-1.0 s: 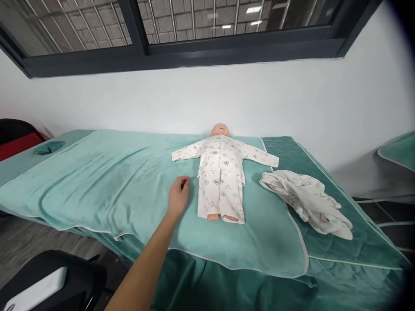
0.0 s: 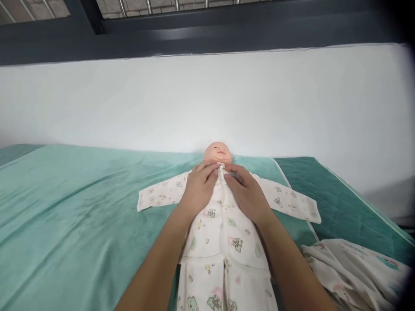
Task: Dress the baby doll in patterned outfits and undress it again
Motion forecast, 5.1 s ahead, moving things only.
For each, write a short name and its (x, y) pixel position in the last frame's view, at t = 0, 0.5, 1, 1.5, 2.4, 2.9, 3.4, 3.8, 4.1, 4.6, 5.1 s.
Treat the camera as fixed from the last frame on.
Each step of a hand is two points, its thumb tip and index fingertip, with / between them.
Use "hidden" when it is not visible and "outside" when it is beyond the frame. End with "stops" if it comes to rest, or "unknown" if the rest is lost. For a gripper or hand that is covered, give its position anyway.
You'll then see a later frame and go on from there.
left hand: (216, 171)/(225, 167) (216, 173)/(228, 167) (222, 185)/(228, 182) (224, 188)/(226, 185) (227, 190)/(235, 192) (220, 203)/(224, 209) (224, 208)/(224, 214) (221, 211)/(223, 216) (224, 214)/(222, 218) (222, 211)/(221, 219) (223, 215)/(223, 219)
right hand: (228, 175)/(224, 169) (228, 178)/(222, 171) (238, 202)/(230, 193) (233, 201)/(224, 190) (236, 201)/(236, 188) (231, 212)/(233, 214) (227, 215)/(229, 215) (230, 215)/(230, 212) (229, 216)/(229, 214) (229, 215)/(229, 214) (231, 214)/(231, 218)

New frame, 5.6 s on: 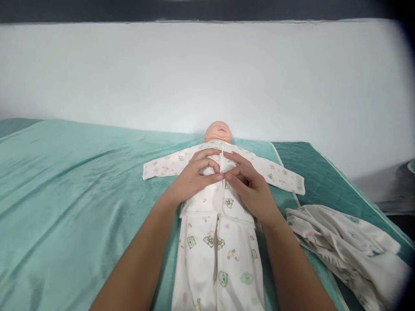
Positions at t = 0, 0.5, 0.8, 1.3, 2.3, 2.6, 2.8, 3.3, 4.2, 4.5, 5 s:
white patterned baby shirt: (219, 181) (256, 173) (244, 160) (246, 158) (251, 173) (251, 166) (180, 188) (183, 185) (186, 189) (179, 188) (256, 177)
left hand: (224, 176)/(220, 178) (166, 147)/(166, 149) (192, 155)/(192, 152) (182, 154)/(182, 155) (179, 157)/(186, 150) (180, 157)/(186, 149) (181, 155)/(186, 153) (174, 154)/(184, 149) (187, 159)/(188, 153) (177, 158)/(179, 151) (205, 153)/(211, 147)
right hand: (226, 176)/(225, 180) (283, 166)/(287, 162) (252, 168)/(253, 158) (248, 169)/(242, 159) (257, 154)/(249, 155) (212, 146)/(205, 143) (185, 156)/(185, 154) (193, 158)/(191, 154) (194, 154)/(194, 148) (243, 155)/(243, 147) (269, 164)/(269, 156)

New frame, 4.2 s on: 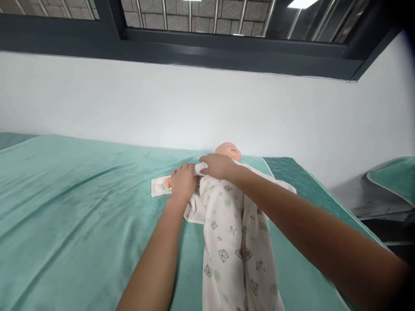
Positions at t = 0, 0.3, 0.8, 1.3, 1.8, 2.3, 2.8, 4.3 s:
white patterned baby shirt: (196, 201) (190, 201) (256, 188) (258, 196) (257, 194) (258, 195) (259, 195) (273, 198)
white patterned baby pants: (239, 250) (239, 250) (239, 250) (239, 250) (239, 250) (239, 250) (239, 250) (223, 241)
left hand: (194, 174)/(195, 168) (185, 172)/(187, 167) (216, 168)/(219, 163) (254, 180)/(253, 178) (248, 175)/(248, 170) (249, 171)/(250, 168) (251, 177)/(250, 171) (224, 175)/(218, 179)
right hand: (203, 169)/(201, 164) (245, 170)/(243, 162) (265, 177)/(264, 170) (264, 177)/(264, 174) (271, 178)/(270, 175) (272, 177)/(273, 175) (275, 178)/(277, 172) (228, 187)/(229, 175)

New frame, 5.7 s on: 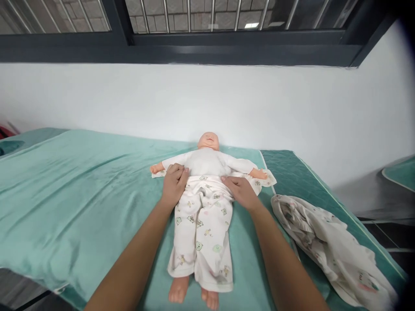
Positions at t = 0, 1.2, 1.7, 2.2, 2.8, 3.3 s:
white patterned baby pants: (202, 228) (206, 218) (205, 225) (206, 215) (208, 220) (206, 223)
left hand: (187, 170)/(186, 181) (191, 187)/(191, 192) (192, 198)/(191, 192) (196, 187)/(196, 182) (192, 210)/(191, 211) (191, 212)/(191, 209)
right hand: (222, 177)/(235, 190) (224, 180)/(227, 180) (218, 208)/(223, 214) (214, 209)/(216, 195) (220, 201)/(221, 199) (213, 245)/(216, 226)

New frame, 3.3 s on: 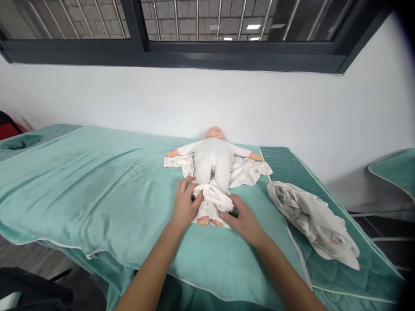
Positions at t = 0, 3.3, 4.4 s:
baby doll: (214, 159) (145, 154) (116, 158)
white patterned baby shirt: (245, 170) (245, 170) (272, 249)
white patterned baby pants: (212, 203) (166, 205) (227, 261)
left hand: (201, 191)/(201, 190) (130, 156)/(129, 160) (228, 192)/(224, 196)

